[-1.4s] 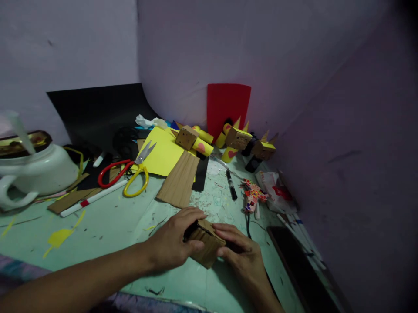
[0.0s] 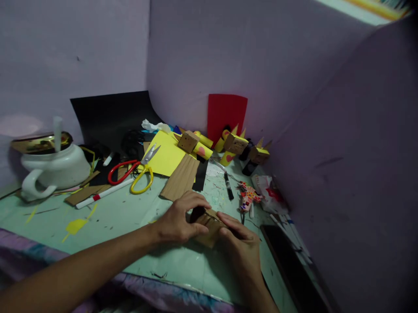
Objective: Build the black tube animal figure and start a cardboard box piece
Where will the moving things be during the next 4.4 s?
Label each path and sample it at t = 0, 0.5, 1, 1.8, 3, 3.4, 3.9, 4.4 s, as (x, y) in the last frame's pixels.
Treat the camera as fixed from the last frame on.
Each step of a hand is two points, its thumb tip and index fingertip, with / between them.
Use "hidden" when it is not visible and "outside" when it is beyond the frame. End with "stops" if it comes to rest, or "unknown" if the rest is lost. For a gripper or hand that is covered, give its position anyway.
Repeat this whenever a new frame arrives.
folded brown cardboard box piece: (208, 228) (205, 234) (197, 235) (202, 236) (203, 239) (202, 231) (205, 223) (207, 223)
left hand: (207, 231)/(211, 207) (196, 218)/(205, 209) (186, 218)/(201, 216) (197, 218)/(196, 223) (198, 224)/(195, 223) (197, 217)/(200, 219) (200, 217)/(202, 220) (207, 212)/(203, 216)
right hand: (221, 229)/(221, 220) (220, 233)/(219, 224) (212, 240)/(213, 230) (213, 225)/(208, 225) (213, 231)/(210, 228) (212, 222)/(211, 219) (209, 218)/(207, 217) (212, 211)/(210, 212)

